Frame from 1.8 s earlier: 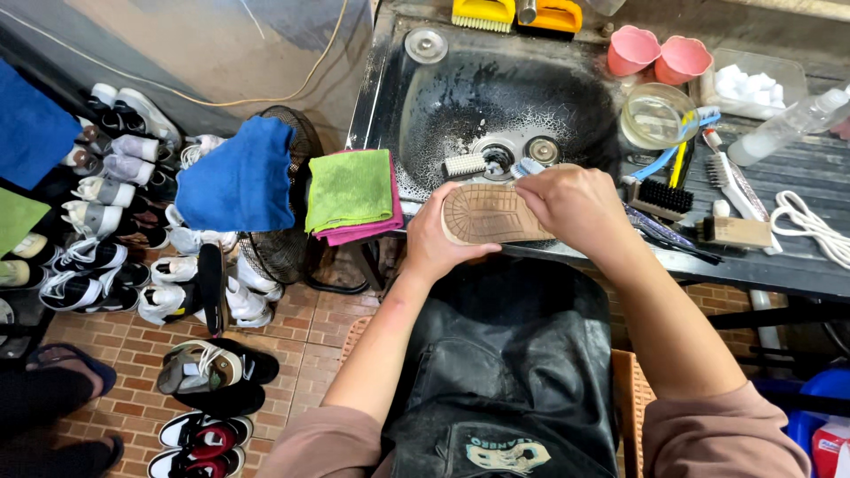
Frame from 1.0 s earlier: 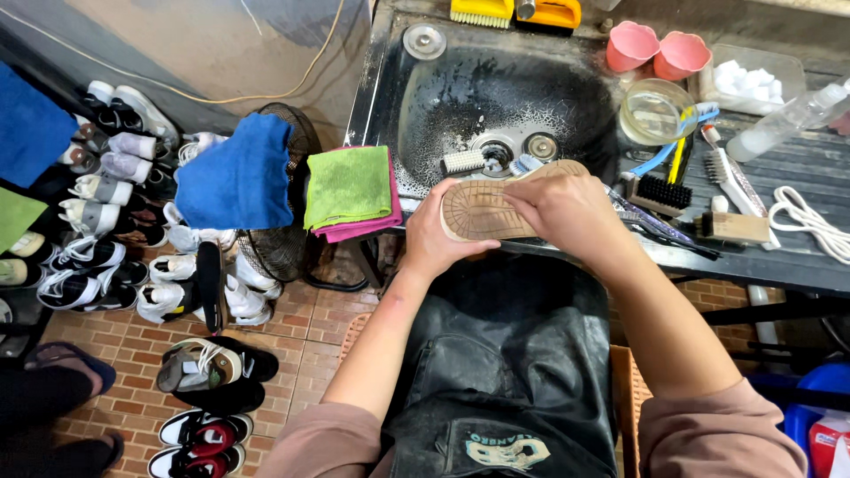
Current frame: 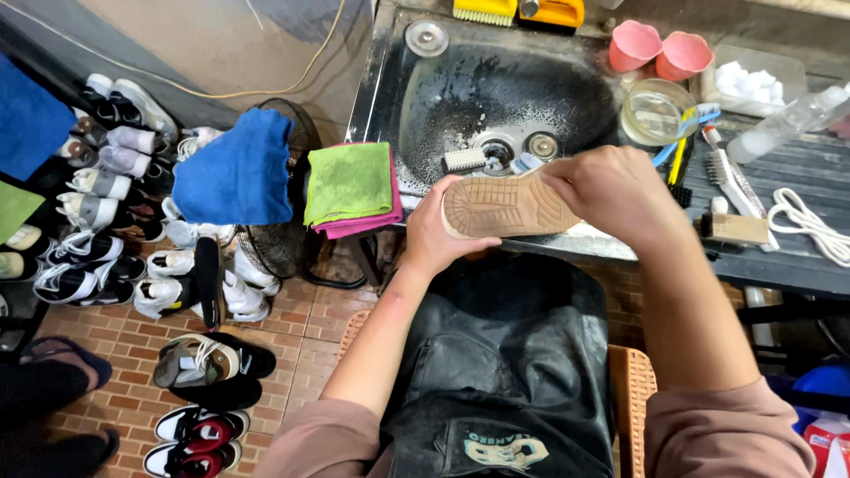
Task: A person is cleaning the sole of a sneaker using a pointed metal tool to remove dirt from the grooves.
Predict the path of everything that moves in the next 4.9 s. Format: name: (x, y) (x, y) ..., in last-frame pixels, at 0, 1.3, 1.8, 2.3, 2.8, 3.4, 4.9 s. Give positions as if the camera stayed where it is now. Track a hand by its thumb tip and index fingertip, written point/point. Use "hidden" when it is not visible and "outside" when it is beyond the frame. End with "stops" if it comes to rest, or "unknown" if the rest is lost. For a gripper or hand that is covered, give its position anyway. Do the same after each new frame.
right hand: (551, 191)/(571, 198) (551, 181)/(555, 179) (544, 168)/(550, 171) (530, 176)/(537, 178) (562, 187)/(571, 189) (531, 202)/(544, 203) (521, 215)/(534, 231)

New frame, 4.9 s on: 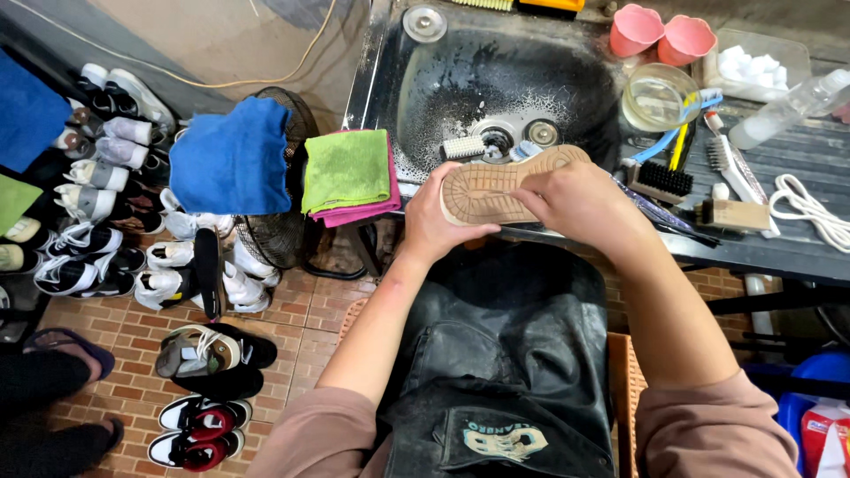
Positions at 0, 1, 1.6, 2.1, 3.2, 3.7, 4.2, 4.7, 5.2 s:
tan sneaker with gum sole: (511, 190) (517, 190) (518, 191) (520, 191) (531, 247) (544, 316) (480, 451) (489, 470) (495, 447)
thin pointed metal tool: hidden hidden hidden hidden (630, 305) (639, 321) (574, 394) (595, 443) (606, 402)
left hand: (499, 232)/(458, 165) (499, 231)/(459, 163) (497, 232)/(459, 164) (495, 233)/(456, 166) (521, 329)/(437, 277) (477, 460)/(476, 374) (413, 324)/(504, 316) (451, 352)/(518, 349) (466, 333)/(528, 335)
right hand: (519, 199)/(532, 216) (544, 193)/(556, 204) (565, 196)/(573, 197) (573, 219)/(586, 230) (628, 314)/(596, 321) (580, 333)/(614, 341) (581, 391)/(567, 427) (592, 457)/(594, 446) (604, 394)/(590, 381)

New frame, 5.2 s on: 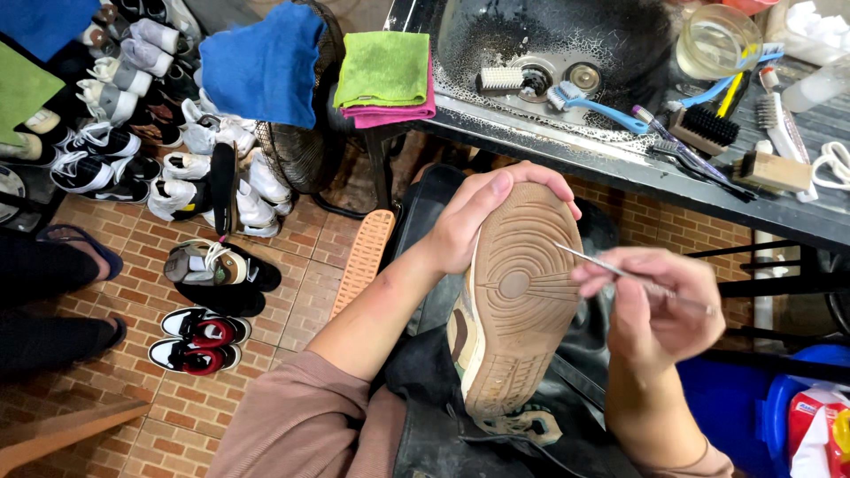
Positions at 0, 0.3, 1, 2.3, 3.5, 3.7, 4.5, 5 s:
tan sneaker with gum sole: (518, 300) (509, 288) (512, 292) (508, 293) (509, 285) (501, 280) (509, 266) (510, 281)
thin pointed metal tool: (634, 279) (618, 245) (608, 236) (620, 255) (690, 251) (656, 257) (576, 275) (637, 210)
left hand: (508, 177)/(566, 198) (499, 168)/(555, 188) (517, 178)/(566, 198) (491, 158)/(559, 193) (484, 148)/(553, 182) (457, 149)/(530, 182) (470, 147)/(538, 176) (472, 151)/(546, 179)
right hand: (632, 272)/(620, 258) (611, 238)/(609, 238) (599, 229)/(600, 230) (608, 249)/(601, 243) (681, 256)/(667, 248) (653, 254)/(649, 254) (603, 266)/(594, 267) (621, 207)/(602, 202)

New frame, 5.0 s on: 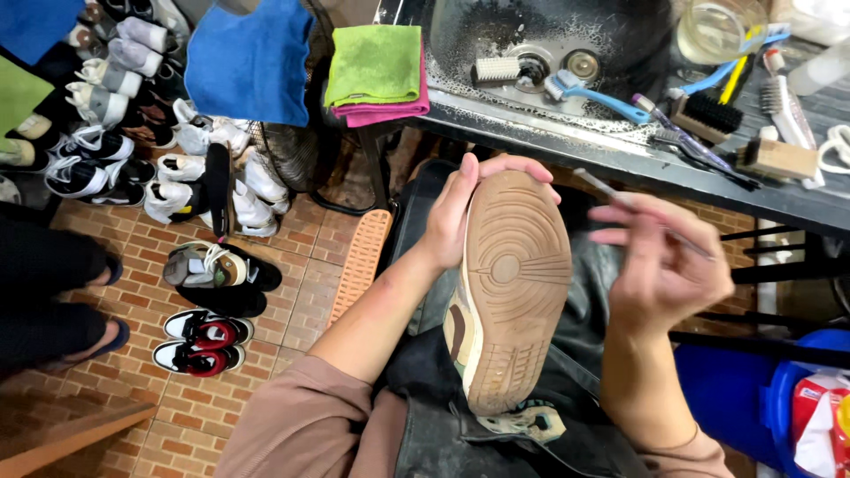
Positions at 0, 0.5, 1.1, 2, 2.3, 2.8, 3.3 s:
tan sneaker with gum sole: (513, 289) (509, 291) (490, 281) (477, 266) (478, 267) (480, 268) (484, 271)
thin pointed metal tool: (644, 214) (617, 257) (608, 284) (555, 363) (543, 350) (553, 384) (545, 380)
left hand: (470, 156)/(548, 182) (470, 155)/(547, 152) (446, 150)/(511, 161) (434, 174)/(475, 169) (438, 172)/(476, 169) (439, 173)/(479, 170) (444, 174)/(484, 172)
right hand: (627, 211)/(607, 206) (561, 256)/(554, 266) (600, 284)/(595, 274) (543, 360)/(545, 358) (531, 343)/(530, 343) (527, 385)/(522, 370) (530, 373)/(517, 363)

